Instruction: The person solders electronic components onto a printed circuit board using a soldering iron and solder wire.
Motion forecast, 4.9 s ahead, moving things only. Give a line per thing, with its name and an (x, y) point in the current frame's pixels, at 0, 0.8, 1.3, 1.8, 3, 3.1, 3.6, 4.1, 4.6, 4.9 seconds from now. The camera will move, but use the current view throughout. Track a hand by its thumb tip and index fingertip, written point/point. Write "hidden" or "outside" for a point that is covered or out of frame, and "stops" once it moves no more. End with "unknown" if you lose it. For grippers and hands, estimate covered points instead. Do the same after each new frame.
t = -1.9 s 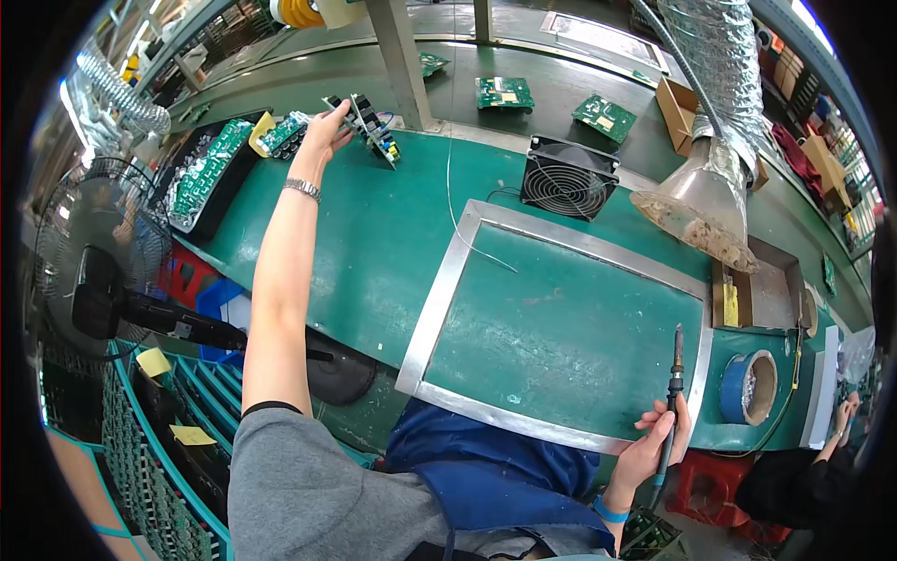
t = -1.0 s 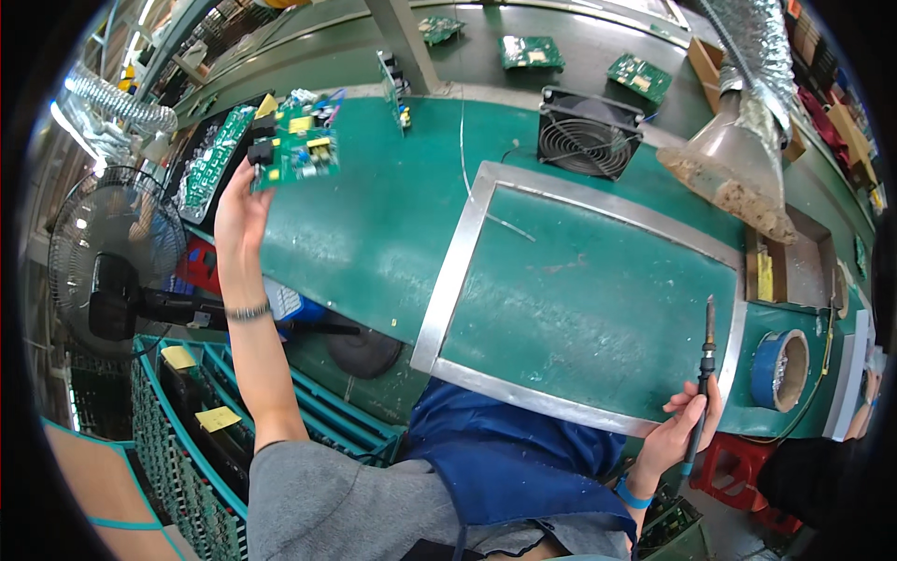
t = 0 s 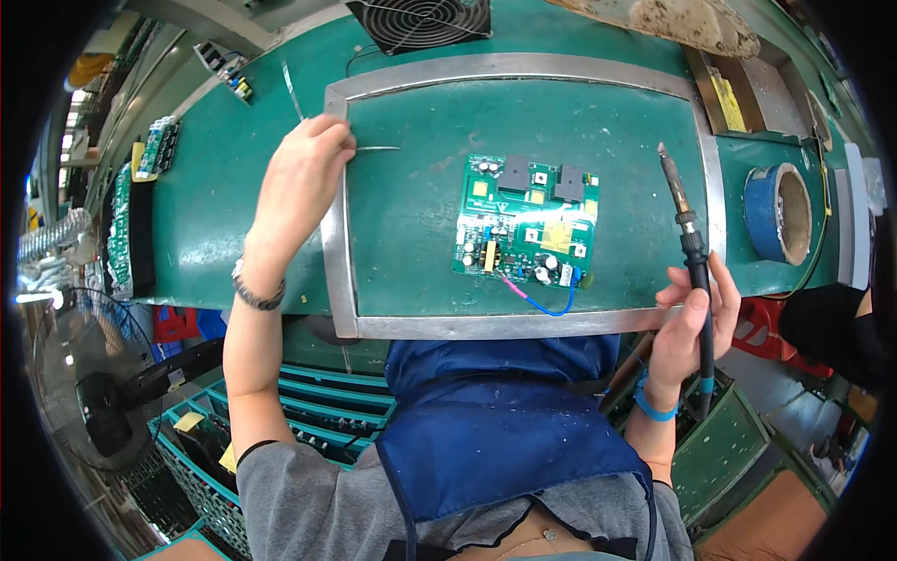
soldering iron: (695, 259) (726, 315) (643, 281) (634, 289) (683, 296) (703, 293) (783, 299) (726, 275) stops
solder wire: (304, 123) (388, 187) (391, 192) hidden (369, 178) (371, 172) (298, 164) (310, 174) stops
left hand: (348, 148)/(346, 136) (515, 234)/(523, 223) (513, 234)/(521, 219) unknown
right hand: (705, 287)/(710, 250) (759, 350)/(748, 316) (656, 294)/(658, 271) (646, 303)/(646, 279) (699, 318)/(698, 292) (723, 321)/(723, 293) (792, 314)/(799, 294) (744, 308)/(741, 272) (738, 316)/(733, 282) (737, 310)/(734, 277)

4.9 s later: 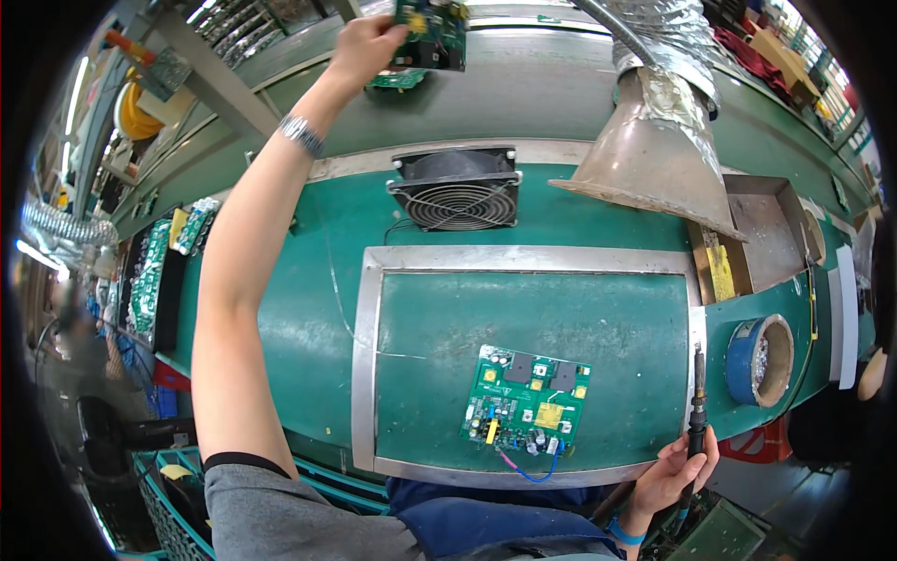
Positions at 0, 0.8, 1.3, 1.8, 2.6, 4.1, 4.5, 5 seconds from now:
soldering iron: (697, 428) (710, 411) (711, 409) (713, 409) (711, 410) (692, 427) (630, 467) (648, 454)
solder wire: (349, 330) (349, 330) (349, 330) (349, 330) (349, 330) (349, 330) (368, 345) (444, 369)
green circuit board with blue wire: (430, 34) (366, 277) (381, 292) (386, 300) (390, 303) hidden hidden hidden
left hand: (403, 28)/(404, 29) (321, 301)/(344, 279) (337, 325)/(360, 297) (338, 334)/(365, 305) (337, 327)/(362, 299) (390, 358)/(404, 328) (465, 413)/(482, 405) (532, 419)/(545, 410)
right hand: (709, 456)/(711, 426) (718, 445)/(724, 414) (719, 445)/(725, 414) (720, 445)/(725, 415) (719, 446)/(724, 415) (712, 461)/(708, 425) (652, 486)/(658, 459) (654, 468)/(663, 443)

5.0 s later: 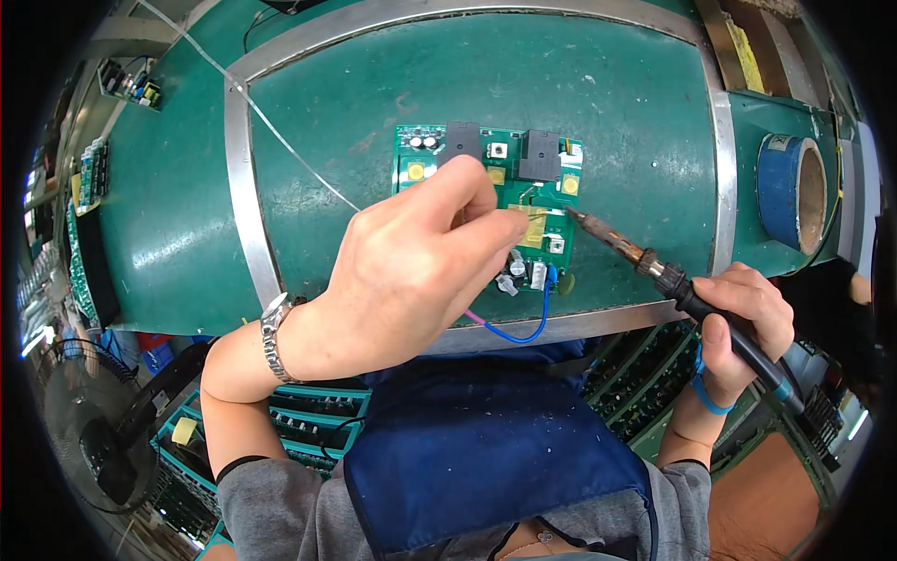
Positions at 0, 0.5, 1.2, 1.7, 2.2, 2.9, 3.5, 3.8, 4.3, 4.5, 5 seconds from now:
soldering iron: (685, 296) (670, 293) (688, 303) (626, 289) (562, 271) (570, 273) (623, 261) (618, 248) (615, 262) (623, 260) (703, 289)
solder wire: (329, 185) (411, 174) (265, 180) (222, 242) (197, 263) (191, 263) (219, 248) (228, 236) (204, 236) (209, 248) (212, 225)
green circuit board with blue wire: (486, 205) (486, 205) (445, 183) (431, 182) (431, 182) (431, 182) (431, 182) (431, 182) (431, 182) (431, 182) (439, 183)
left hand: (496, 240)/(515, 222) (501, 245)/(520, 222) (379, 232)/(402, 211) (378, 267)/(388, 247) (376, 271)/(385, 251) (368, 263)/(380, 235) (390, 294)/(425, 264) (391, 292)/(434, 256) (384, 282)/(388, 245) (369, 291)/(360, 248) (376, 265)/(391, 218)
right hand: (698, 321)/(704, 280) (680, 315)/(688, 284) (711, 335)/(715, 290) (651, 344)/(665, 274) (578, 309)/(565, 274) (592, 306)/(562, 284) (662, 303)/(645, 248) (666, 279)/(636, 229) (650, 294)/(627, 245) (657, 302)/(637, 251) (721, 350)/(723, 292)

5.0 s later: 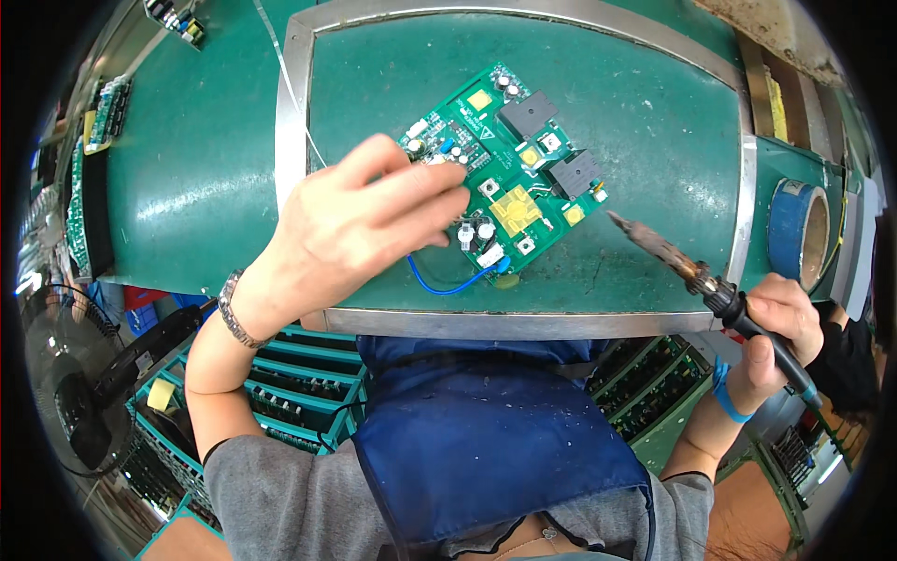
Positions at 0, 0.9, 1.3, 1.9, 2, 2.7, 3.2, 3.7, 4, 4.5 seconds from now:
soldering iron: (726, 302) (720, 345) (703, 319) (689, 312) (687, 313) (672, 323) (681, 326) (666, 351) (661, 339) (653, 339)
solder wire: (313, 143) (273, 53) (409, 116) (428, 117) (424, 119) (393, 143) (412, 149) (365, 222) (363, 172) (380, 162)
green circuit board with blue wire: (498, 171) (540, 168) stops
left hand: (422, 240)/(453, 195) (484, 50)/(467, 45) (568, 193)/(592, 182) (573, 209)/(599, 196) (571, 215)/(598, 205) (541, 230)/(572, 213) (538, 240)/(575, 225) (506, 301)/(539, 287) (517, 242)/(541, 228) (526, 237)/(549, 222)
right hand: (737, 355)/(742, 306) (737, 388)/(741, 347) (718, 338)/(722, 309) (699, 330)/(708, 304) (699, 335)/(706, 310) (682, 344)/(692, 318) (693, 355)/(701, 324) (671, 376)/(684, 353) (671, 363)/(684, 339) (660, 362)/(675, 337)

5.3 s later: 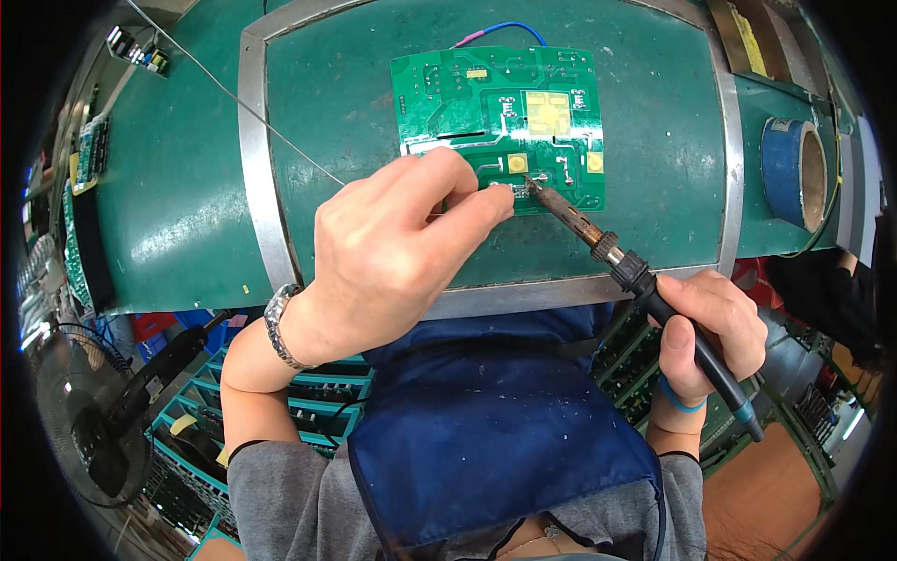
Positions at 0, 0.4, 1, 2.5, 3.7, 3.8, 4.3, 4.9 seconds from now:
soldering iron: (643, 289) (645, 288) (635, 286) (605, 307) (599, 290) (597, 291) (592, 305) (584, 255)
solder wire: (317, 164) (315, 162) (300, 164) (282, 222) (275, 169) (278, 173) (287, 213) (243, 165)
left hand: (473, 214)/(494, 194) (469, 212)/(488, 188) (454, 216)/(476, 192) (430, 282)/(451, 263) (420, 205)/(441, 185) (418, 205)/(442, 184) (420, 286)/(450, 263) (389, 185)/(400, 165)
right hand: (660, 314)/(667, 282) (663, 313)/(670, 282) (651, 312)/(659, 281) (621, 340)/(634, 299) (613, 313)/(621, 280) (617, 316)/(622, 278) (608, 338)/(620, 294) (603, 274)/(604, 236)

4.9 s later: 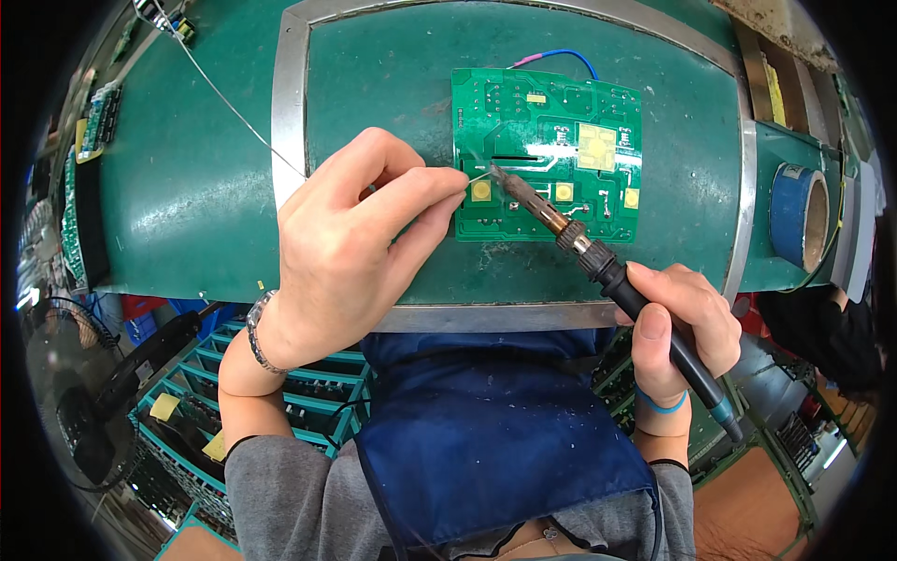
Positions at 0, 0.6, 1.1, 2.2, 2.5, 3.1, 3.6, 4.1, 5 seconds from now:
soldering iron: (617, 285) (620, 287) (653, 284) (655, 283) (650, 297) (805, 300) (768, 319) (668, 311) (749, 257)
solder wire: (280, 156) (289, 143) (337, 118) (337, 116) (297, 108) (374, 60) (383, 150) (373, 157) (445, 16)
green circuit board with blue wire: (547, 156) (547, 156) (547, 156) (547, 156) (547, 156) (584, 200) (589, 199) (581, 200) (586, 194)
left hand: (433, 196)/(451, 179) (445, 197)/(469, 172) (485, 186)/(515, 169) (487, 182)/(510, 167) (468, 158)/(484, 142) (535, 136)/(550, 122) (536, 228)/(566, 210) (534, 215)/(558, 199) (599, 111)/(592, 105)
right hand: (631, 303)/(637, 270) (634, 304)/(640, 271) (670, 304)/(673, 275) (670, 301)/(678, 275) (672, 319)/(677, 288) (817, 308)/(820, 296) (787, 359)/(785, 323) (685, 339)/(689, 310) (758, 297)/(774, 261)

